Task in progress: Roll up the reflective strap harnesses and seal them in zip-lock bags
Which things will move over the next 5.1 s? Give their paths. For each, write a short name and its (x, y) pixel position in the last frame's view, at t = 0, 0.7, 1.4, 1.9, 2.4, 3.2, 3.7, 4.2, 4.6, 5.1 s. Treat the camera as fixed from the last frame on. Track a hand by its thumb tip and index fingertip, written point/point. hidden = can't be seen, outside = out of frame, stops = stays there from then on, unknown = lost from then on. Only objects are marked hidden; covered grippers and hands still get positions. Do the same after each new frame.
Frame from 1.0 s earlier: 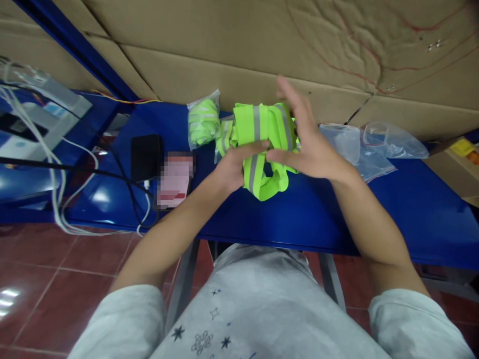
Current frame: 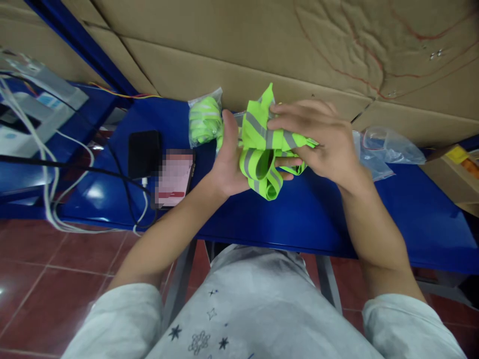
neon green reflective strap harness: (269, 145) (279, 156) (264, 138) (270, 138) (282, 139) (410, 150) (370, 160) (325, 183) (316, 191) (312, 207)
clear zip-lock bag: (351, 147) (351, 147) (351, 147) (351, 147) (351, 147) (349, 150) (264, 225) (252, 218) (260, 206) (259, 208)
left hand: (246, 102)/(293, 130) (284, 159)/(296, 151) (252, 117)/(270, 122) (260, 135)/(261, 125) (285, 148)/(272, 122) (353, 166)/(353, 165) (274, 274)/(270, 230) (293, 252)/(298, 199) (307, 224)/(296, 178) (306, 230)/(300, 185)
right hand: (293, 144)/(260, 129) (276, 148)/(275, 138) (271, 145)/(258, 130) (282, 122)/(287, 94) (280, 140)/(277, 132) (432, 142)/(418, 135) (378, 158)/(370, 153) (326, 180)/(321, 162) (319, 184)/(310, 174) (304, 208)/(305, 190)

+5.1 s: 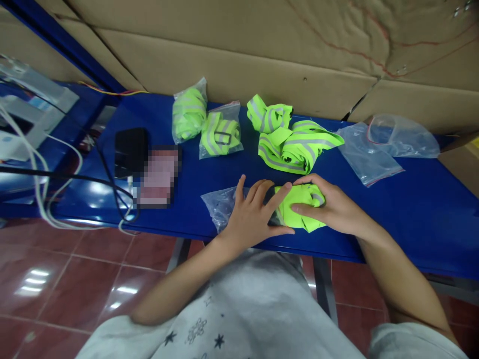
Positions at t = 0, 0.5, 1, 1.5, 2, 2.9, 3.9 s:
neon green reflective strap harness: (301, 206) (308, 209) (302, 204) (304, 207) (297, 208) (284, 203) (285, 196)
clear zip-lock bag: (239, 208) (247, 207) (243, 206) (251, 203) (258, 194) (250, 193) (258, 187)
left hand: (295, 231)/(288, 183) (297, 241)/(301, 189) (293, 223)/(300, 187) (295, 227)/(312, 180) (289, 218)/(313, 178) (280, 215)/(310, 181) (294, 207)/(317, 161)

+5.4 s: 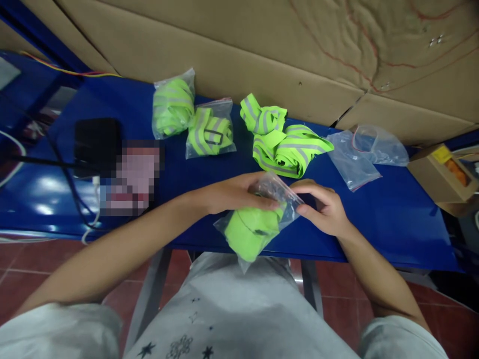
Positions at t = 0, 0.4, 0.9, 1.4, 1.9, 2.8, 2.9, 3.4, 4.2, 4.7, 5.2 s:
neon green reflective strap harness: (253, 228) (253, 227) (262, 223) (264, 219) (265, 215) (266, 224) (267, 225) (268, 232) (267, 239) stops
clear zip-lock bag: (257, 219) (254, 218) (261, 214) (262, 211) (263, 207) (264, 214) (265, 214) (265, 223) (266, 230) stops
left hand: (285, 208)/(288, 197) (278, 188)/(271, 187) (274, 188)/(267, 185) (268, 178)/(270, 175) (266, 171)/(271, 171) (274, 179)/(279, 179) (276, 180)/(280, 180) (280, 186)/(284, 186) (283, 193)/(291, 184) (292, 204)/(290, 202) (287, 205)/(286, 211)
right hand: (292, 210)/(285, 195) (290, 204)/(292, 205) (290, 198)/(301, 197) (292, 193)/(294, 179) (293, 187)/(300, 190) (289, 193)/(293, 194) (289, 194)/(293, 195) (287, 196)/(291, 197) (285, 201)/(292, 202) (289, 199)/(292, 201) (286, 199)/(288, 200)

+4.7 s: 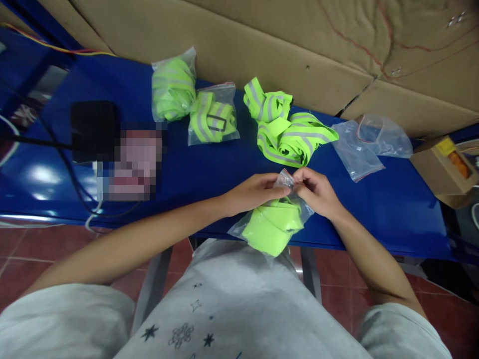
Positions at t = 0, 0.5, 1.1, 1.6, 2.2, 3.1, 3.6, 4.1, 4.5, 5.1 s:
neon green reflective strap harness: (272, 228) (272, 229) (268, 230) (263, 234) (259, 235) (258, 228) (259, 228) (260, 228) (258, 219) (260, 208)
clear zip-lock bag: (272, 218) (272, 219) (269, 222) (267, 227) (263, 227) (261, 221) (262, 222) (262, 221) (259, 212) (260, 199)
left hand: (297, 191)/(294, 191) (292, 192)/(289, 200) (286, 191)/(285, 205) (288, 195)/(284, 210) (288, 196)/(285, 210) (285, 181)/(284, 184) (285, 183)/(284, 185) (286, 185)/(283, 187) (282, 173)/(277, 178) (274, 155)/(265, 161)
right hand: (293, 188)/(295, 190) (289, 187)/(292, 189) (285, 189)/(288, 190) (285, 191)/(285, 190) (283, 197)/(293, 193) (282, 189)/(286, 188) (282, 189)/(288, 191) (283, 191)/(287, 192) (285, 189)/(288, 188) (291, 184)/(289, 181)

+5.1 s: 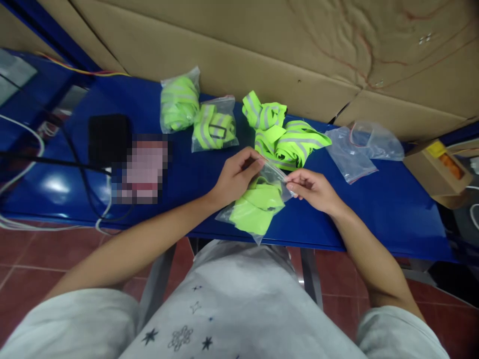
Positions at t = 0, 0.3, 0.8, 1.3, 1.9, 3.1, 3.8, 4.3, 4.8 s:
neon green reflective strap harness: (257, 207) (239, 158) (226, 139) (230, 131) (216, 135) stops
clear zip-lock bag: (257, 199) (239, 142) (222, 125) (229, 116) (215, 123) stops
neon green reflective harness with black buckle: (291, 144) (291, 144) (291, 144) (284, 143) (297, 175) (284, 198) (273, 198) (277, 203) (276, 203)
left hand: (269, 158)/(262, 165) (210, 105)/(210, 119) (206, 105)/(195, 85) (255, 148)/(264, 144) (273, 183)/(281, 182) (256, 134)/(275, 153) (270, 154)/(265, 159) (279, 186)/(276, 142) (273, 181)/(274, 167)
right hand: (286, 186)/(286, 183) (301, 170)/(297, 170) (297, 170)/(305, 150) (285, 156)/(293, 127) (303, 176)/(292, 161) (290, 154)/(286, 154) (279, 173)/(282, 139) (293, 144)/(294, 144) (288, 157)/(293, 149)

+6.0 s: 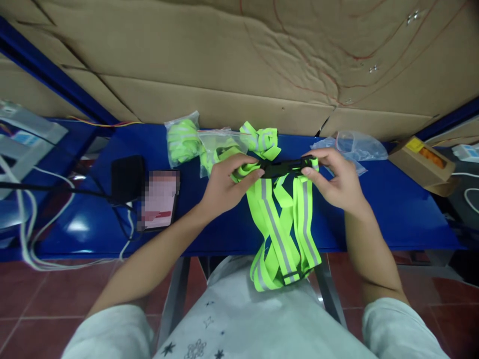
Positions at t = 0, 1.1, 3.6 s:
neon green reflective harness with black buckle: (283, 214) (275, 218) (299, 203)
left hand: (263, 171)/(257, 167) (231, 165)/(226, 143) (211, 149)/(214, 140)
right hand: (301, 173)/(300, 161) (331, 148)/(318, 143) (430, 165)/(411, 163)

